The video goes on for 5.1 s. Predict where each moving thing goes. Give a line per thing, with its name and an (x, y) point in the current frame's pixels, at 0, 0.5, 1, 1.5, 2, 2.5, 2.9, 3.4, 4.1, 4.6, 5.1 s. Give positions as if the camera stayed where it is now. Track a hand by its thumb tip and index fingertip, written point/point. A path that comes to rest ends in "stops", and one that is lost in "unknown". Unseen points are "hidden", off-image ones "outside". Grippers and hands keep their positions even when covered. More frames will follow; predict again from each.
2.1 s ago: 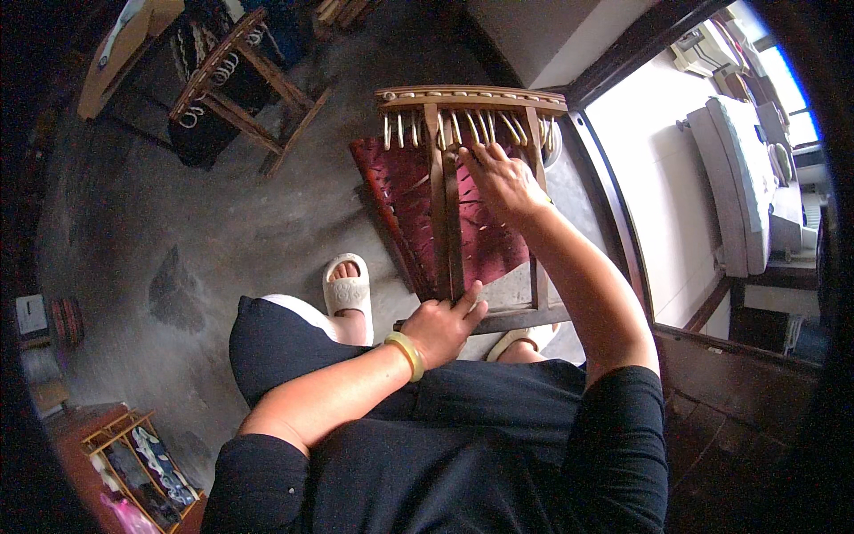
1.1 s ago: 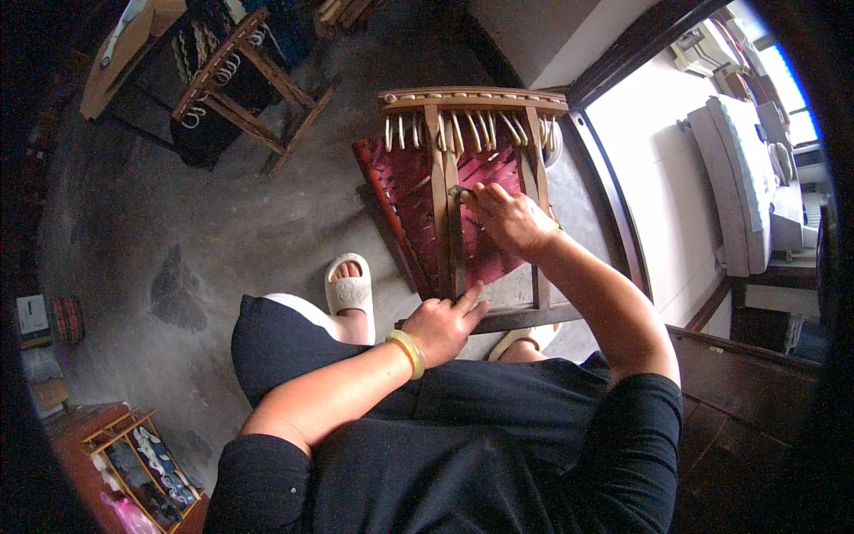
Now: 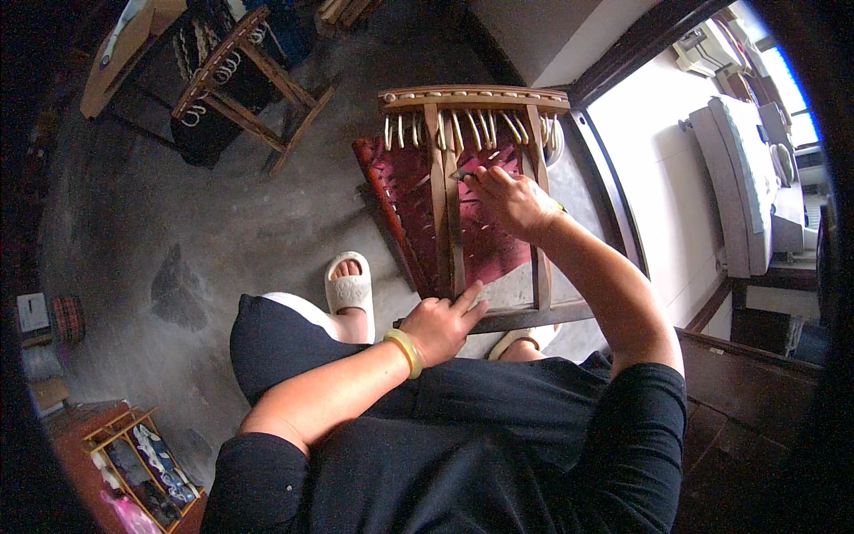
yellow and black utility knife: (511, 194) (513, 212) (516, 234) (506, 177) (510, 207) (502, 187) (493, 170) (495, 178) (503, 175) (510, 213) (511, 259)
right hand: (487, 208)/(472, 177) (491, 227)/(472, 199) (495, 250)/(473, 222) (486, 190)/(467, 157) (488, 218)/(470, 191) (477, 210)/(454, 172) (471, 180)/(450, 153) (473, 192)/(452, 159) (488, 185)/(468, 152) (489, 229)/(471, 199) (485, 275)/(468, 243)

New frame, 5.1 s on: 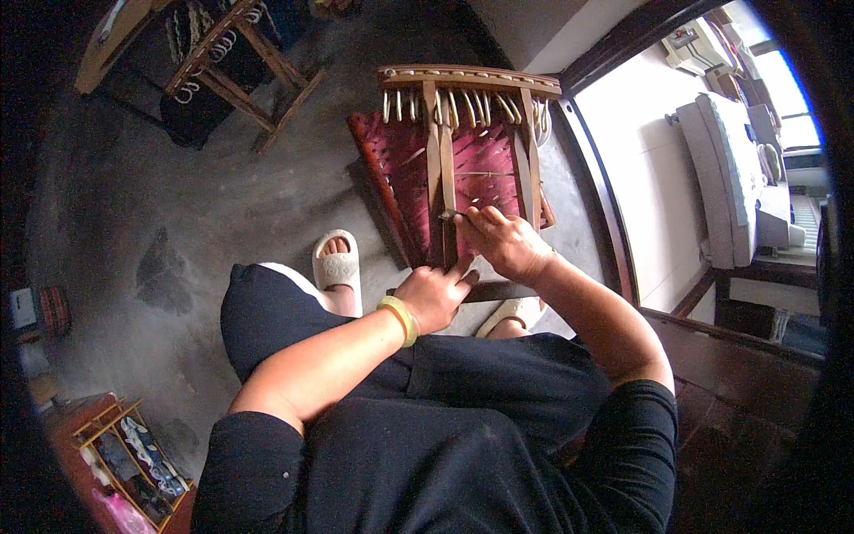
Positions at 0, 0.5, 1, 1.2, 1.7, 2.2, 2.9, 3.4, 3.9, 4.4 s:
wooden folding stool with white cords: (478, 176) (482, 176) (480, 177) (479, 176) (477, 177) (480, 176) (480, 177) (481, 176) (481, 177) (494, 180)
yellow and black utility knife: (503, 232) (515, 243) (520, 237) (523, 224) (512, 201) (517, 230) (518, 239) (518, 246) (515, 239) (523, 282)
left hand: (455, 301)/(473, 276) (459, 296)/(475, 275) (446, 309)/(436, 280) (446, 310)/(435, 283) (434, 303)/(434, 284) (434, 297)/(436, 286) (432, 296)/(433, 287) (428, 293)/(430, 284) (430, 301)/(431, 287) (431, 289)/(435, 280)
right hand: (477, 247)/(461, 215) (494, 239)/(494, 207) (503, 227)/(500, 220) (493, 212)/(493, 206) (475, 192)/(476, 185) (483, 229)/(484, 222) (480, 244)/(481, 235) (482, 243)/(485, 237) (474, 231)/(476, 226) (480, 276)/(482, 270)

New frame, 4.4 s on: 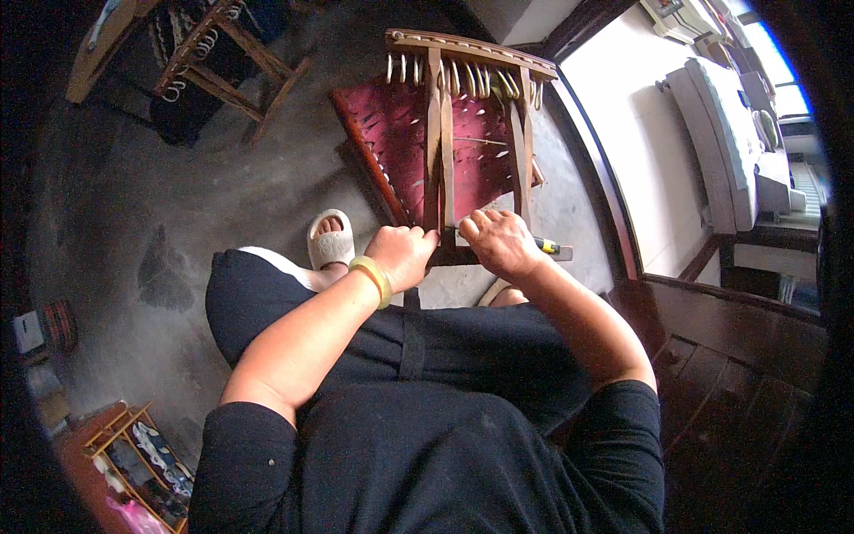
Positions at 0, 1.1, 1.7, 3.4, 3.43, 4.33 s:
wooden folding stool with white cords: (476, 140) (459, 126) (459, 122) (460, 121) (458, 120) (453, 119)
yellow and black utility knife: (515, 240) (471, 222) (469, 216) (485, 187) (481, 182) (465, 210)
left hand: (421, 255)/(425, 246) (363, 217)/(369, 210) (365, 214)/(369, 211) (377, 221)/(379, 214) stops
right hand: (470, 237)/(472, 231) (430, 214)/(435, 211) (408, 211)/(427, 203) (431, 180)/(449, 170) (431, 176)/(447, 169) (410, 204)/(425, 193)

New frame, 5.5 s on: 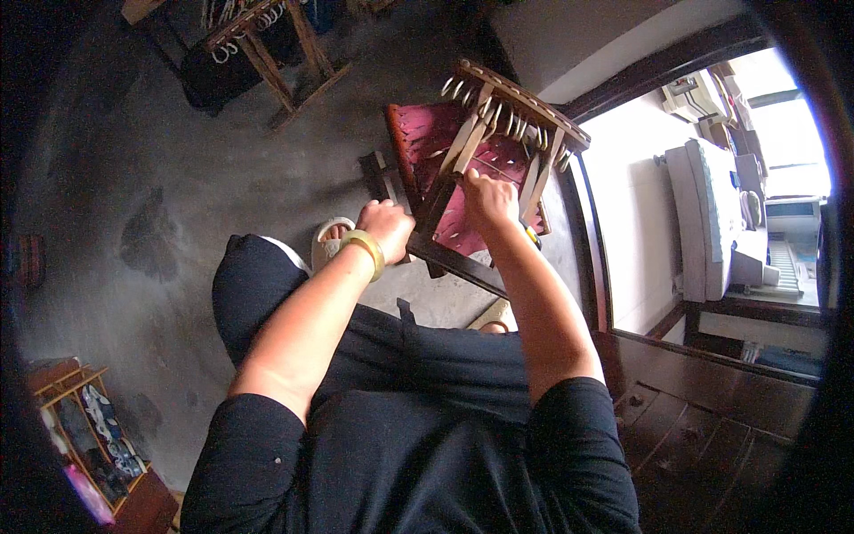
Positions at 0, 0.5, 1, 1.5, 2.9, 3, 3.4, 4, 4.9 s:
yellow and black utility knife: (502, 208) (500, 206) (488, 228) (483, 235) (507, 206) (498, 227) (491, 233) (484, 251) (499, 254)
right hand: (465, 186)/(473, 187) (465, 183)/(472, 182) (449, 207)/(458, 208) (445, 220)/(453, 211) (478, 185)/(485, 183) (460, 204)/(473, 202) (457, 208)/(462, 207) (440, 235)/(453, 225) (462, 230)/(469, 230)

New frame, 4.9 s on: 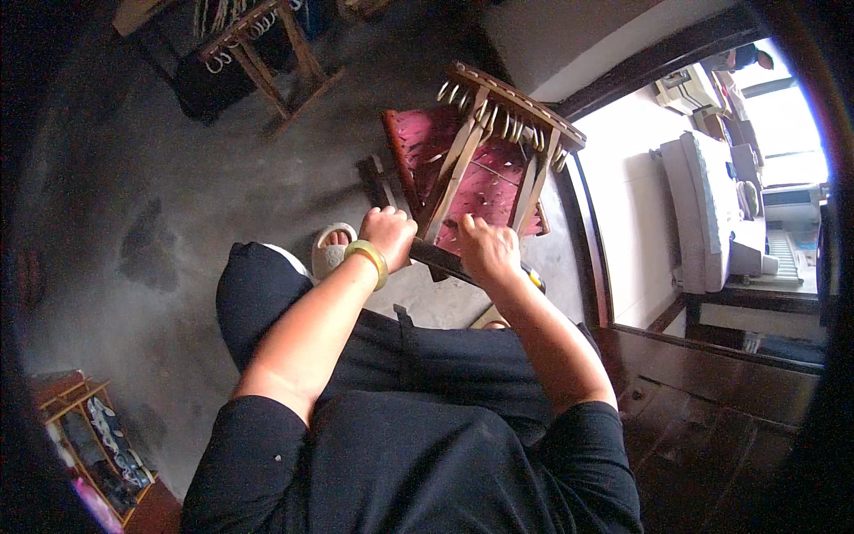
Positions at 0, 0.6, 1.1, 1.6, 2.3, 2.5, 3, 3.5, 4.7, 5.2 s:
yellow and black utility knife: (502, 255) (497, 272) (499, 275) (499, 279) (488, 269) (488, 268) (494, 271) (494, 265) (377, 173) (384, 189)
wooden folding stool with looped white rope: (272, 59) (272, 59) (272, 59) (272, 59) (272, 59) (272, 59) (272, 59) (272, 59) (274, 48) (289, 50)
left hand: (406, 251)/(405, 235) (396, 245)/(401, 240) (395, 246)/(402, 237) (389, 248)/(386, 216) (389, 254)/(391, 232) (384, 247)/(390, 234) (381, 247)/(387, 235) (407, 264)/(396, 236) (240, 63)/(227, 35) (249, 52)/(237, 37)
right hand: (464, 232)/(471, 232) (460, 251)/(469, 253) (457, 247)/(470, 251) (461, 250)/(474, 253) (450, 251)/(455, 252) (448, 251)/(454, 251) (454, 248)/(460, 246) (452, 241)/(463, 241) (333, 168)/(350, 165) (338, 180)/(356, 179)

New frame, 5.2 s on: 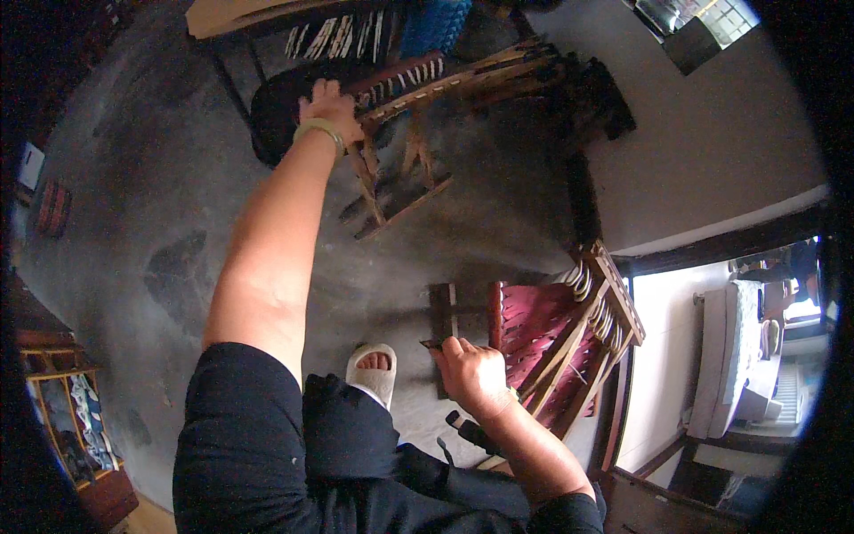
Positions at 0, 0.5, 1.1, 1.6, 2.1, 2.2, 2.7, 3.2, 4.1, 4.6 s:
yellow and black utility knife: (478, 378) (484, 396) (500, 439) (573, 508) (649, 496) (647, 480) (613, 454) (598, 437) (603, 438) (607, 437)
wooden folding stool with looped white rope: (398, 139) (404, 148) (388, 141) (691, 236) (685, 431) (668, 442) (625, 450) (609, 436) (609, 429) (614, 431)
left hand: (355, 131)/(344, 102) (369, 153)/(365, 147) (345, 209)/(327, 194) (431, 533)/(405, 505) (611, 525)/(613, 512) (608, 520)/(608, 511) (571, 517)/(574, 500) (548, 502)/(553, 485) (552, 496)/(557, 477) (554, 502)/(560, 483)
right hand: (433, 352)/(451, 356) (443, 373)/(460, 376) (458, 413)/(478, 419) (554, 490)/(567, 494) (653, 479)/(669, 474) (650, 464)/(675, 453) (616, 441)/(644, 419) (597, 426)/(630, 404) (606, 423)/(636, 402) (610, 423)/(638, 402)

